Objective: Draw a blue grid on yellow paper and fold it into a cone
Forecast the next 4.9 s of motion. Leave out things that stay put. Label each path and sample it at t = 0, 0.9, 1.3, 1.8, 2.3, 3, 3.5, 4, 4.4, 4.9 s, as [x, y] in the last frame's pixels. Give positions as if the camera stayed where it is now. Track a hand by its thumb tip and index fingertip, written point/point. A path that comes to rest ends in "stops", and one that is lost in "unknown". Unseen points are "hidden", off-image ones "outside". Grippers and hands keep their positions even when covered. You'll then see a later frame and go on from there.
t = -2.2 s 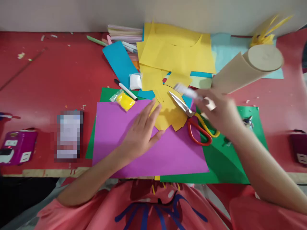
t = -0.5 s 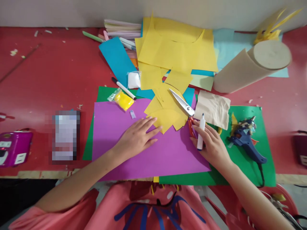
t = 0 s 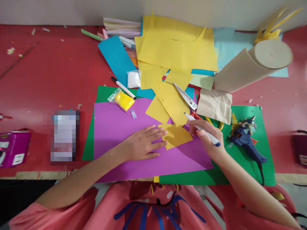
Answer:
white marker with blue end: [202, 130] [180, 126] [179, 126] [179, 127] [182, 130] [182, 136] [185, 130] [181, 126] stops
left hand: [158, 153]/[166, 144] [154, 143]/[161, 134] [154, 142]/[161, 134] [154, 141]/[161, 135] [154, 140]/[161, 134] [153, 141]/[160, 134] [154, 142]/[161, 135] [153, 141]/[159, 135] stops
right hand: [195, 130]/[187, 124] [167, 123]/[170, 127] [166, 124]/[167, 126] [166, 124]/[169, 129] [168, 130]/[175, 136] [169, 143]/[178, 145] [172, 131]/[176, 137] [167, 123]/[167, 125] [166, 123]/[166, 125] [167, 124]/[167, 127]

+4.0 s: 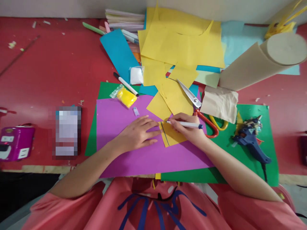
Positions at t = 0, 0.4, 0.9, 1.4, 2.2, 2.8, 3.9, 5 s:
white marker with blue end: [185, 124] [183, 124] [184, 125] [185, 127] [185, 133] [190, 131] [185, 125] [187, 132]
right hand: [170, 121]/[170, 123] [169, 121]/[168, 122] [170, 122]/[169, 125] [172, 126]/[176, 133] [171, 137]/[183, 141] [174, 136]/[181, 141] [171, 123]/[170, 124] [175, 134]/[181, 138]

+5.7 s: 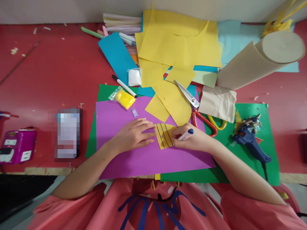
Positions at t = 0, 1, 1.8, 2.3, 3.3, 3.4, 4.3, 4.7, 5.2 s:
white marker with blue end: [185, 135] [183, 127] [182, 127] [184, 130] [186, 132] [189, 128] [183, 125] [185, 127] [185, 128]
left hand: [152, 139]/[155, 135] [154, 146]/[160, 139] [155, 145]/[161, 138] [155, 146]/[162, 138] [155, 146]/[161, 138] [154, 145]/[161, 138] [154, 144]/[159, 137] stops
right hand: [173, 140]/[184, 141] [167, 125]/[168, 128] [167, 125]/[168, 129] [170, 130]/[175, 136] [173, 138]/[181, 141] [173, 130]/[178, 136] [169, 123]/[169, 126] [171, 125]/[176, 133] [175, 132]/[181, 136]

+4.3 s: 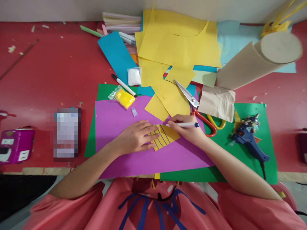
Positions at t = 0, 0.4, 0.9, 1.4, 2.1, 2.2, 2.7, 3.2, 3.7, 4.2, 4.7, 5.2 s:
white marker with blue end: [183, 125] [184, 126] [184, 127] [184, 130] [185, 125] [184, 124] [183, 124] [184, 125] [185, 126] [191, 124] [194, 122] [187, 123]
left hand: [153, 143]/[159, 137] [153, 142]/[159, 137] [153, 142]/[159, 137] [154, 142]/[159, 136] [154, 144]/[162, 137] [155, 143]/[162, 135] [155, 143]/[162, 135] [154, 143]/[163, 135] [154, 144]/[163, 135] [154, 144]/[163, 135] [153, 148]/[162, 141] [153, 141]/[163, 131]
right hand: [169, 122]/[169, 126] [170, 124]/[176, 132] [174, 131]/[181, 135] [174, 135]/[183, 137] [170, 122]/[171, 127] [169, 122]/[171, 127] [168, 122]/[169, 125] [170, 123]/[173, 129] [172, 129]/[181, 134] [175, 122]/[177, 130] [179, 116]/[175, 111] [175, 119]/[172, 111]

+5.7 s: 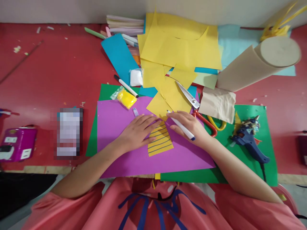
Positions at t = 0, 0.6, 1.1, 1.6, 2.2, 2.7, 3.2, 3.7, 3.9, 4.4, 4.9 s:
white marker with blue end: [182, 127] [192, 124] [186, 126] [184, 126] [186, 132] [184, 139] [183, 142] [187, 130] [184, 129] stops
left hand: [155, 137]/[161, 122] [155, 139]/[163, 132] [154, 139]/[163, 133] [153, 139]/[163, 133] [154, 140]/[164, 133] [154, 140]/[164, 133] [154, 140]/[164, 133] [154, 142]/[161, 133] [154, 141]/[160, 136] stops
right hand: [171, 126]/[166, 116] [184, 117]/[178, 122] [175, 123]/[174, 124] [173, 123]/[173, 125] [174, 130]/[175, 135] [172, 141]/[177, 146] [170, 147]/[178, 151] [176, 125]/[172, 130] [173, 128]/[170, 124] [172, 128]/[170, 125] [172, 129]/[170, 128]

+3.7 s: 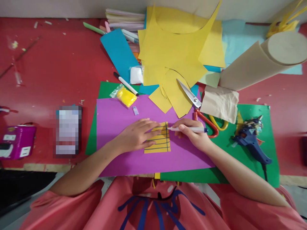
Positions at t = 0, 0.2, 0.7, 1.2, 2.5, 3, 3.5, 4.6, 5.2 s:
white marker with blue end: [188, 130] [185, 129] [183, 128] [184, 130] [183, 144] [185, 143] [187, 128] [184, 129] [186, 133]
fan-shaped yellow paper piece: [158, 139] [159, 139] [160, 139] [160, 139] [160, 139] [160, 139] [164, 137] stops
right hand: [177, 125]/[173, 129] [174, 128]/[171, 123] [172, 128]/[170, 124] [172, 129]/[171, 127] [171, 148]/[177, 151] [174, 148]/[175, 151] [174, 125]/[172, 123] [173, 126]/[172, 126] [174, 132]/[175, 136]

